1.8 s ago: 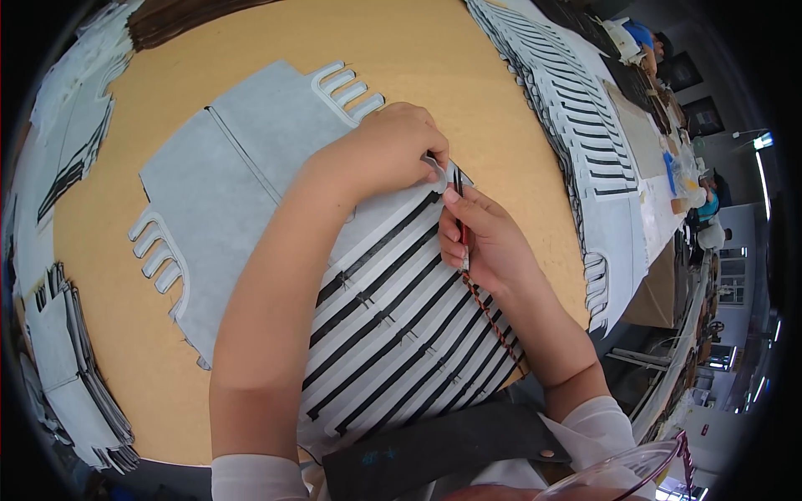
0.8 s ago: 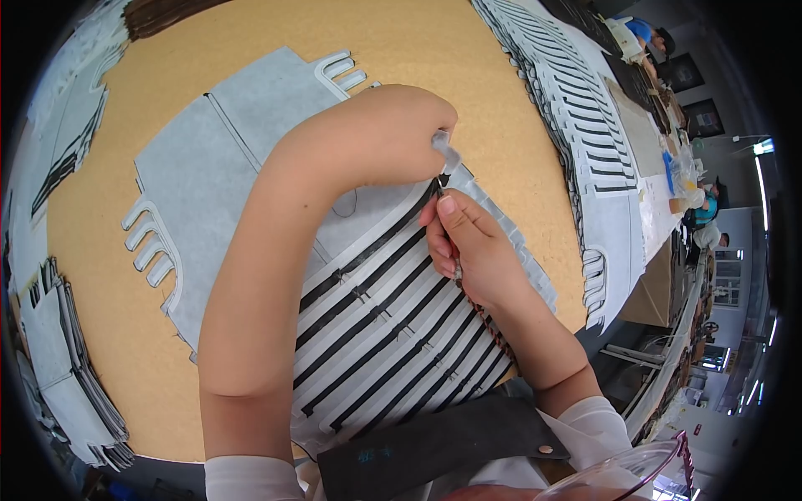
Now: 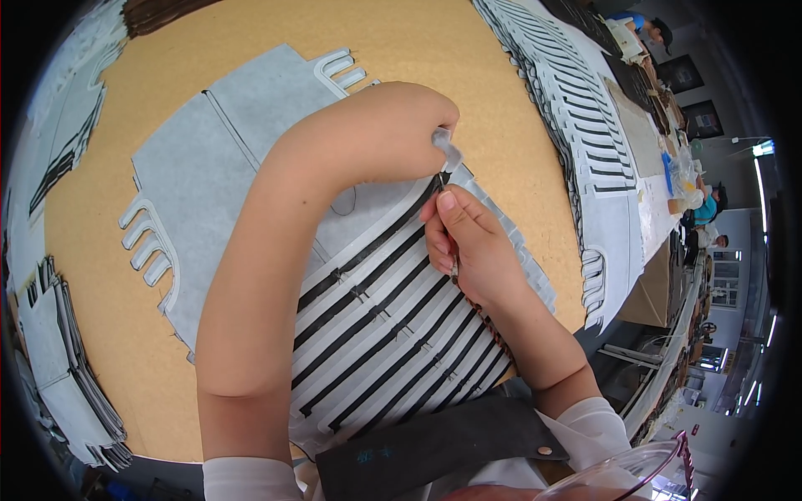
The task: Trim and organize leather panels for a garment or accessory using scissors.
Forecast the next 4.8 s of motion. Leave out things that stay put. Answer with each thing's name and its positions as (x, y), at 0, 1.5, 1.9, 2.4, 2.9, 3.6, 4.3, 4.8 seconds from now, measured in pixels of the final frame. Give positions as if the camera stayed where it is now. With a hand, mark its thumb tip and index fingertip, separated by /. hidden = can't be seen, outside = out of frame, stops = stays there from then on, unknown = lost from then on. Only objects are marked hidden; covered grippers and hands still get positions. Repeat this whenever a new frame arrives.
grey leather panel with black stripes: (336, 261) (337, 263) (336, 264) (320, 256) (360, 285) (440, 226) (456, 210) (467, 231)
red thread snips with braided cord: (450, 230) (449, 230) (471, 245) (509, 308) (497, 328) (515, 301) (453, 357) (495, 393)
left hand: (428, 154)/(424, 143) (433, 157)/(421, 141) (431, 149)/(432, 110) (383, 159)/(370, 92) (388, 265)/(373, 205) (439, 241)/(438, 181) (328, 329)/(295, 271) (331, 415)/(290, 361)
right hand: (445, 190)/(426, 220) (443, 190)/(428, 220) (465, 207)/(439, 222) (503, 312)/(514, 290) (500, 329)/(510, 319) (518, 310)/(527, 302) (449, 362)/(443, 345) (488, 399)/(483, 380)

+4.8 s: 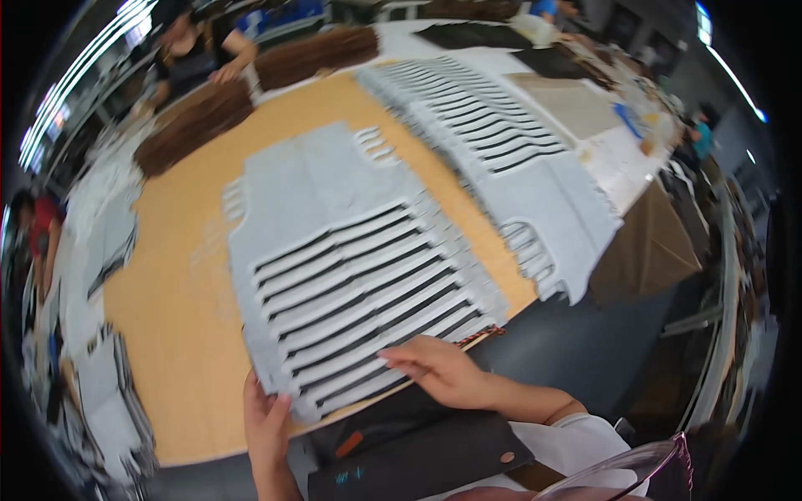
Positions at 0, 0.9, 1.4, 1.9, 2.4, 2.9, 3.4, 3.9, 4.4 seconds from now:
grey leather panel with black stripes: (338, 244) (316, 270) (318, 266) (315, 269) (316, 268) stops
red thread snips with braided cord: (407, 364) (394, 410) (387, 422) (366, 420) (360, 419) stops
left hand: (287, 397)/(261, 360) (309, 432)/(299, 411) (323, 411)/(300, 385) (328, 417)/(301, 382) stops
right hand: (404, 373)/(385, 351) (399, 427)/(368, 404) (383, 425)/(371, 427) (356, 418)/(364, 438) stops

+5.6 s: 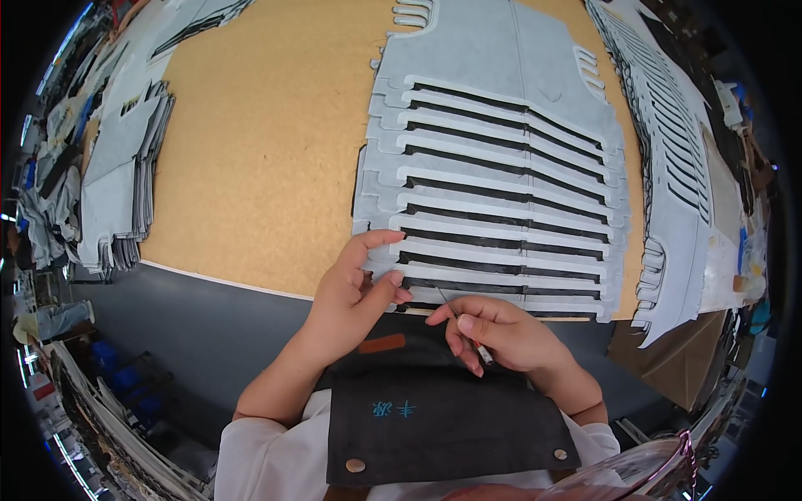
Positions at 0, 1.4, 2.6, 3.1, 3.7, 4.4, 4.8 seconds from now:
red thread snips with braided cord: (465, 327) (433, 310) (432, 312) (432, 317) (456, 315) (436, 287) (436, 286)
left hand: (399, 278)/(396, 233) (394, 287)/(400, 238) (392, 283)/(402, 237) (375, 292)/(385, 247) (401, 251)/(391, 195) (397, 263)/(399, 208) (398, 260)/(398, 206)
right hand: (458, 317)/(431, 324) (427, 304)/(417, 328) (427, 302)/(417, 329) (431, 314)/(420, 335) (445, 298)/(423, 310) (431, 278)/(416, 305) (429, 279)/(416, 305)

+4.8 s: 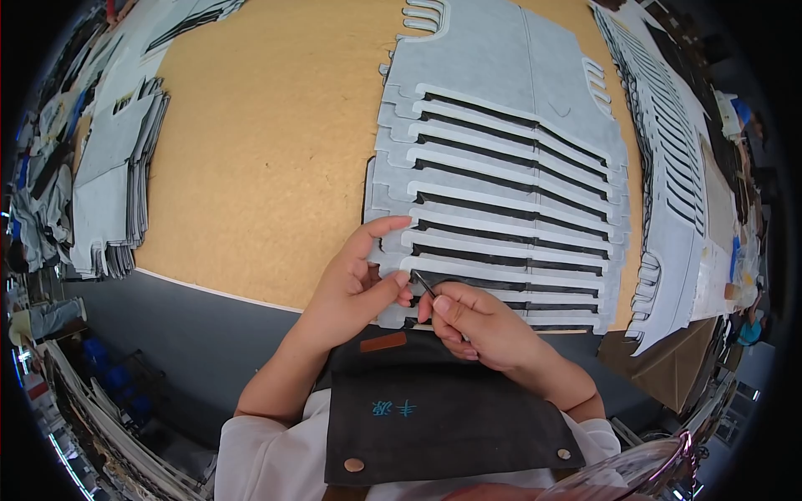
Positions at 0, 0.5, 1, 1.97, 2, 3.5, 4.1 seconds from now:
red thread snips with braided cord: (442, 303) (461, 311) (460, 303) (442, 285) (442, 285) (464, 263) (453, 254)
left hand: (405, 277)/(405, 221) (373, 300)/(373, 245) (405, 244)/(391, 190) (405, 253)/(402, 198) (404, 253)/(402, 198) (413, 214)/(426, 177) (411, 222)/(427, 184)
right hand: (436, 297)/(422, 321) (454, 302)/(431, 314) (454, 287)/(426, 303) (440, 275)/(419, 297) (440, 275)/(419, 297) (451, 241)/(444, 272) (446, 240)/(435, 271)

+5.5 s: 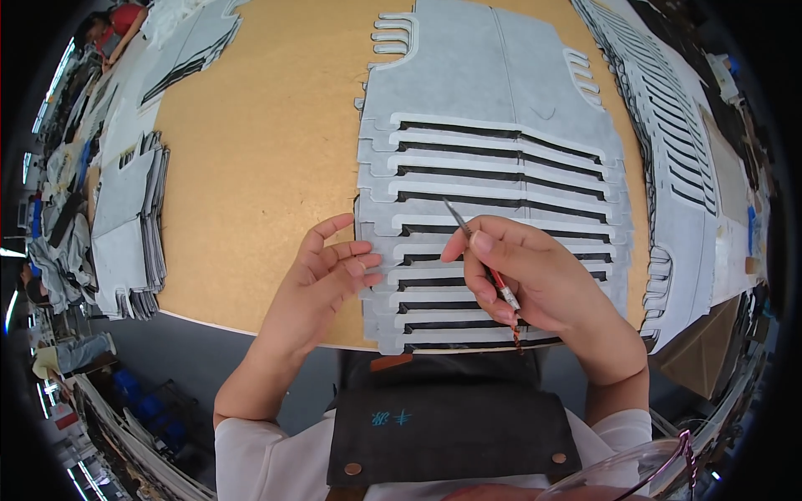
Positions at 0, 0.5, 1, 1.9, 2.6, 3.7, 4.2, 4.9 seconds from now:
grey leather panel with black stripes: (496, 153) (508, 150) (497, 142) (497, 142) (499, 147) (486, 129) (489, 130) (500, 138)
red thread snips with braided cord: (485, 258) (457, 255) (439, 252) (438, 251) (469, 215) (435, 216) stops
left hand: (355, 261)/(348, 220) (404, 208)/(407, 173) (399, 228)/(411, 187) (401, 228)/(410, 185) (377, 178)/(374, 155) (395, 191)/(393, 164) (395, 190)/(392, 163) (384, 189)/(384, 162)
right hand: (474, 229)/(449, 260) (442, 244)/(438, 265) (431, 241)/(423, 267) (427, 249)/(427, 272) (455, 183)/(433, 213) (428, 208)/(421, 236) (429, 215)/(420, 235) (422, 212)/(417, 234)

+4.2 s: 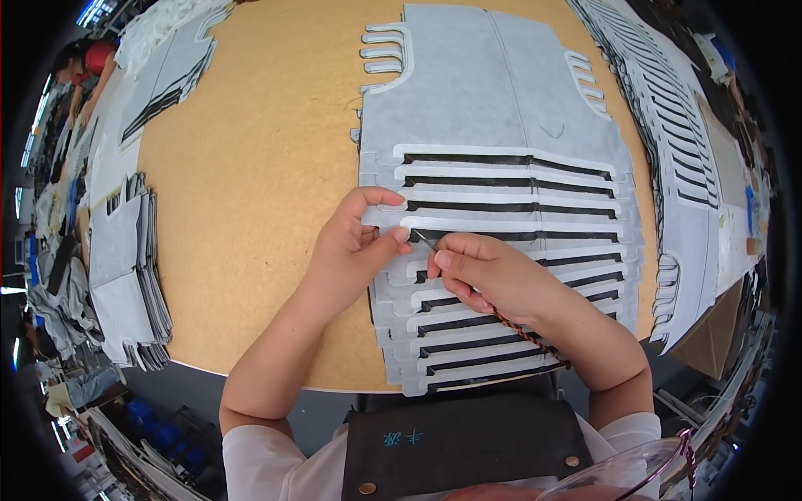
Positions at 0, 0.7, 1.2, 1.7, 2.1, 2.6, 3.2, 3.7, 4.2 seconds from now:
grey leather panel with black stripes: (506, 173) (519, 182) (540, 185) (525, 176) (492, 161) (492, 157) (494, 155) (502, 164) (509, 160)
red thread snips with braided cord: (446, 258) (445, 261) (499, 241) (468, 245) (455, 237) (447, 234) (445, 232) (448, 234) (493, 208)
left hand: (402, 233)/(397, 202) (390, 232)/(387, 200) (369, 200)/(336, 166) (410, 201)/(401, 162) (405, 210)/(400, 171) (404, 209)/(402, 172) (405, 207)/(402, 168) (387, 209)/(380, 166) (386, 165)/(358, 132)
right hand: (441, 259)/(433, 278) (434, 256)/(430, 278) (480, 218)/(462, 239) (447, 229)/(444, 253) (437, 219)/(433, 251) (435, 223)/(432, 252) (434, 227)/(433, 253) (436, 226)/(433, 252) (482, 174)/(458, 203)

